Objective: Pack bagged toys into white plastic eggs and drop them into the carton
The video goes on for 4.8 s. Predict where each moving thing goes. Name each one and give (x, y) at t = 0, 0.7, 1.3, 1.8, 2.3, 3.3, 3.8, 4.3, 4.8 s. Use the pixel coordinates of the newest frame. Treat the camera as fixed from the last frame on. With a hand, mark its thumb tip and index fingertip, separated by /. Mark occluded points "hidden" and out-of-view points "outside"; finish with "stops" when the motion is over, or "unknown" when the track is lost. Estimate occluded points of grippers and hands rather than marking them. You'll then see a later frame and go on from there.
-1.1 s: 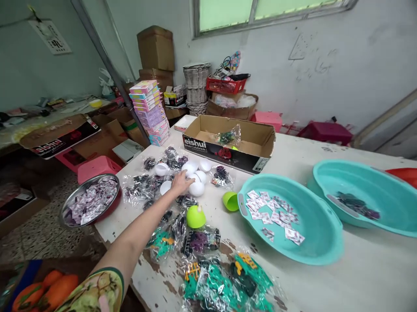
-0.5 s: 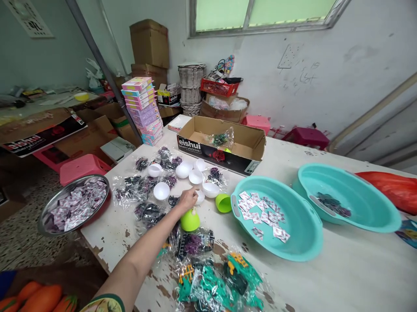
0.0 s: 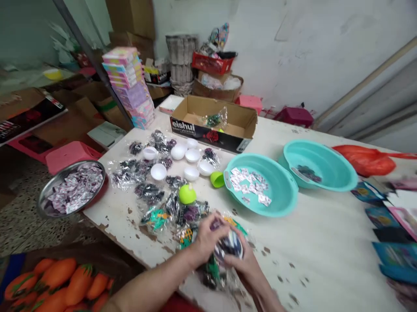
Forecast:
green plastic egg half: (217, 179) (217, 179) (217, 179) (216, 180) (199, 178) (191, 162) (222, 116) stops
bagged dark toy: (223, 237) (162, 242) (180, 254) hidden hidden hidden hidden hidden hidden
white plastic egg half: (235, 247) (277, 190) (266, 238) (281, 291) (269, 278) hidden hidden (212, 168) (203, 142)
white plastic egg half: (178, 152) (178, 152) (178, 152) (178, 152) (178, 152) (178, 152) (179, 150) (177, 154) (187, 157)
white plastic egg half: (207, 166) (207, 166) (207, 166) (207, 166) (207, 166) (207, 166) (207, 166) (204, 167) (197, 142)
left hand: (228, 230)/(225, 225) (154, 230)/(157, 227) (172, 238)/(174, 240) (220, 191)/(214, 183) (200, 178)/(199, 179) (184, 161)/(188, 158) (184, 150)/(184, 148) (187, 146)/(187, 147) (183, 151)/(186, 147)
right hand: (225, 255)/(226, 224) (255, 198)/(270, 179) (274, 236)/(265, 220) (294, 281)/(278, 267) (282, 274)/(272, 256) unknown

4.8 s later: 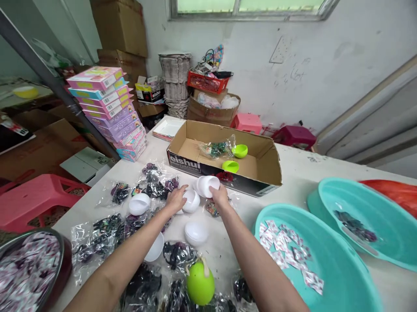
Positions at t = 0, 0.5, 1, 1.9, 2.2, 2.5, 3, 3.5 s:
white plastic egg half: (210, 185) (205, 195) hidden hidden hidden hidden hidden hidden
white plastic egg half: (139, 204) (139, 204) (139, 204) (185, 144) hidden hidden hidden hidden
white plastic egg half: (154, 247) (154, 247) (154, 247) (154, 247) (154, 247) (150, 247) (220, 162) hidden
white plastic egg half: (189, 199) (187, 222) (205, 132) hidden hidden hidden hidden hidden
white plastic egg half: (196, 185) (196, 185) (196, 185) (213, 180) (239, 150) (249, 154) stops
white plastic egg half: (194, 204) (192, 223) hidden hidden hidden hidden hidden hidden
white plastic egg half: (203, 186) (200, 195) hidden hidden hidden hidden hidden hidden
white plastic egg half: (196, 231) (196, 231) (196, 231) (196, 231) (196, 231) (203, 240) (240, 162) hidden
left hand: (185, 199)/(188, 191) (181, 212)/(190, 208) (181, 146)/(178, 138) (170, 144)/(160, 133) (148, 233)/(151, 227) (144, 232)/(149, 231) (211, 177)/(205, 165) outside
right hand: (209, 187)/(212, 183) (205, 195)/(205, 192) unknown

